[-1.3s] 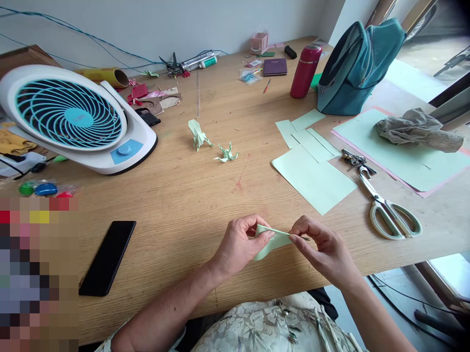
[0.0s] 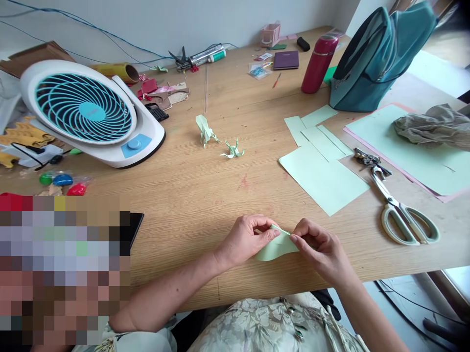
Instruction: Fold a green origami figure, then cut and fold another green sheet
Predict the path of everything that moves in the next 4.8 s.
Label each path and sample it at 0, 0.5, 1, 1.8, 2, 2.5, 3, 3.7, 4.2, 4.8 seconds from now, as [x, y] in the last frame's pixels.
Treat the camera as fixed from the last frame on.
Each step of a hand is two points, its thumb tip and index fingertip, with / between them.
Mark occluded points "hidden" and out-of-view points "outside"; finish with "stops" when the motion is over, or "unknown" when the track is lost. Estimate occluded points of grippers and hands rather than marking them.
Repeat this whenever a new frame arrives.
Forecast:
small folded green paper: [277, 245] [279, 245] [277, 245] [278, 251] [277, 253] [277, 255] [278, 253] [279, 249] [278, 251] [268, 256]
left hand: [281, 232]/[282, 237] [281, 229]/[281, 234] [278, 229]/[277, 236] [279, 233]/[279, 241] [278, 235]/[277, 244] [276, 238]/[277, 247] [277, 247]/[275, 249] [283, 236]/[275, 239] [280, 237]/[269, 243] [286, 236]/[289, 244]
right hand: [291, 236]/[298, 245] [292, 233]/[300, 246] [288, 233]/[294, 244] [286, 237]/[293, 248] [284, 239]/[291, 249] [281, 239]/[289, 250] [278, 242]/[291, 253] [277, 235]/[288, 240] [279, 235]/[290, 242] [291, 244]/[288, 247]

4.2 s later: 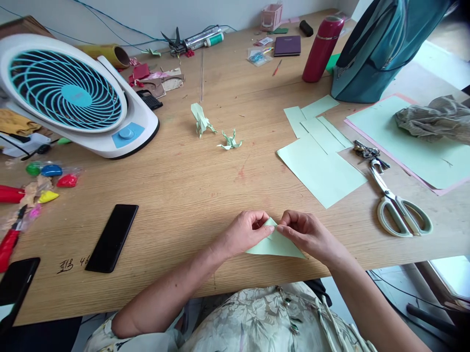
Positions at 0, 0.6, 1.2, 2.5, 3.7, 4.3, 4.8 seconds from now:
small folded green paper: [274, 242] [264, 247] [268, 242] [273, 239] [277, 244] [278, 242] [284, 243]
left hand: [275, 229]/[265, 234] [282, 228]/[284, 236] [276, 221]/[271, 225] [266, 214]/[260, 221] [267, 231]/[266, 238] [267, 242]/[269, 241] [269, 239]/[270, 244]
right hand: [274, 227]/[285, 234] [286, 235]/[283, 239] [275, 235]/[278, 243] [282, 227]/[282, 238] [276, 232]/[277, 236] [286, 233]/[290, 240] [289, 234]/[293, 242]

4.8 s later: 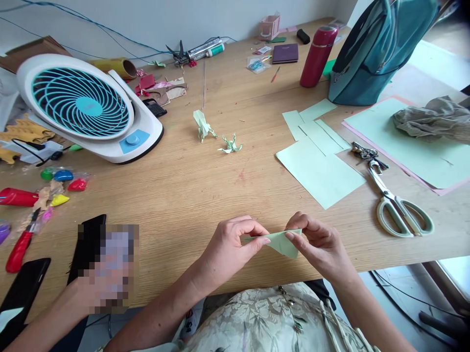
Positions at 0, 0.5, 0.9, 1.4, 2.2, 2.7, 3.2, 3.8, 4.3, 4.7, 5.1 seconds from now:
small folded green paper: [282, 242] [280, 241] [279, 241] [278, 244] [278, 249] [276, 246] [271, 250] [266, 252] [266, 250] [263, 227] [269, 228]
left hand: [267, 238]/[269, 243] [270, 231]/[268, 238] [269, 232]/[266, 239] [267, 233]/[266, 241] [272, 239]/[270, 245] [264, 235]/[263, 247] [264, 239]/[262, 249] [255, 244]/[253, 254] [257, 237]/[253, 245] [248, 216]/[244, 226] [253, 218]/[249, 221]
right hand: [287, 233]/[292, 241] [288, 231]/[287, 235] [287, 232]/[286, 235] [279, 232]/[281, 236] [275, 238]/[280, 245] [277, 234]/[279, 240] [270, 239]/[275, 244] [270, 242]/[273, 249] [272, 237]/[265, 234] [275, 237]/[269, 215] [279, 222]/[274, 226]

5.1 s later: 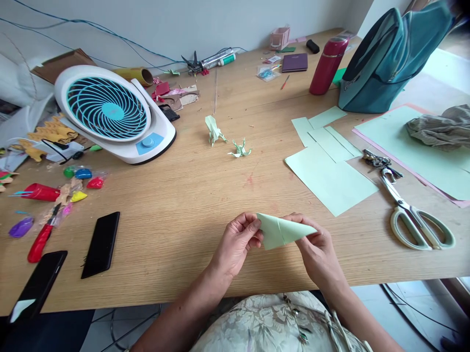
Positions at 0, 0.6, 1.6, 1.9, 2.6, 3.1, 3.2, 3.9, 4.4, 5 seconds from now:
small folded green paper: [279, 232] [266, 210] [266, 219] [270, 221] [274, 224] [274, 226] [274, 226] [277, 230] [274, 232] [274, 235]
left hand: [263, 221]/[258, 224] [257, 220]/[253, 224] [268, 230]/[264, 238] [272, 233]/[269, 238] [269, 235]/[266, 243] [269, 235]/[265, 244] [269, 235]/[265, 244] [270, 241]/[261, 252] [271, 243]/[262, 253] [271, 241]/[256, 256]
right hand: [289, 227]/[283, 230] [272, 232]/[279, 246] [277, 234]/[284, 250] [272, 234]/[276, 245] [279, 235]/[286, 249] [279, 237]/[289, 250] [277, 238]/[282, 247] [274, 241]/[277, 250] [274, 245]/[276, 250] [275, 237]/[281, 250]

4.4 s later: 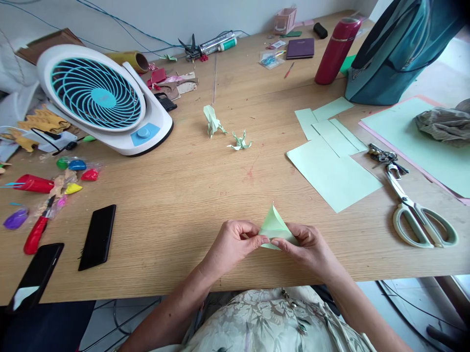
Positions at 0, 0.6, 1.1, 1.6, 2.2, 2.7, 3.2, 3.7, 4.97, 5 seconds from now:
small folded green paper: [274, 228] [273, 231] [274, 233] [271, 233] [269, 234] [263, 226] [266, 228] [266, 221] [261, 214] [262, 214]
left hand: [270, 239]/[261, 248] [271, 237]/[254, 252] [271, 237]/[263, 249] [271, 239]/[261, 248] [269, 237]/[262, 244] [254, 220]/[249, 233] [255, 219]/[255, 208] [276, 244]/[281, 242] [281, 235]/[285, 233] [281, 235]/[285, 233]
right hand: [273, 241]/[275, 246] [274, 234]/[280, 246] [275, 234]/[280, 247] [275, 235]/[282, 249] [272, 236]/[282, 250] [273, 233]/[279, 248] [302, 253]/[297, 243] [298, 252]/[289, 246] [304, 251]/[295, 241] [303, 250]/[294, 239]

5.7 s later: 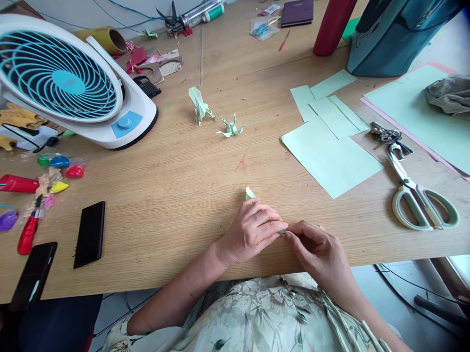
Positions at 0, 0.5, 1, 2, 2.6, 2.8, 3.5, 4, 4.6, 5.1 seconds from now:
small folded green paper: [257, 207] [265, 213] [270, 213] [269, 212] [269, 212] [269, 211] [269, 211] [267, 210] stops
left hand: [280, 231]/[288, 227] [267, 241]/[283, 232] [278, 254]/[290, 231] [282, 269]/[286, 229] [280, 285]/[286, 234] [281, 283]/[281, 230] [280, 280]/[284, 232] [280, 278]/[281, 236] [271, 278]/[271, 234] [262, 272]/[264, 229]
right hand: [287, 233]/[286, 242] [294, 232]/[297, 245] [300, 234]/[307, 247] [298, 251]/[293, 230] [299, 249]/[290, 227] [299, 250]/[290, 228] [291, 249]/[282, 228] [278, 240]/[266, 214] [273, 245]/[265, 216] [274, 243]/[264, 218]

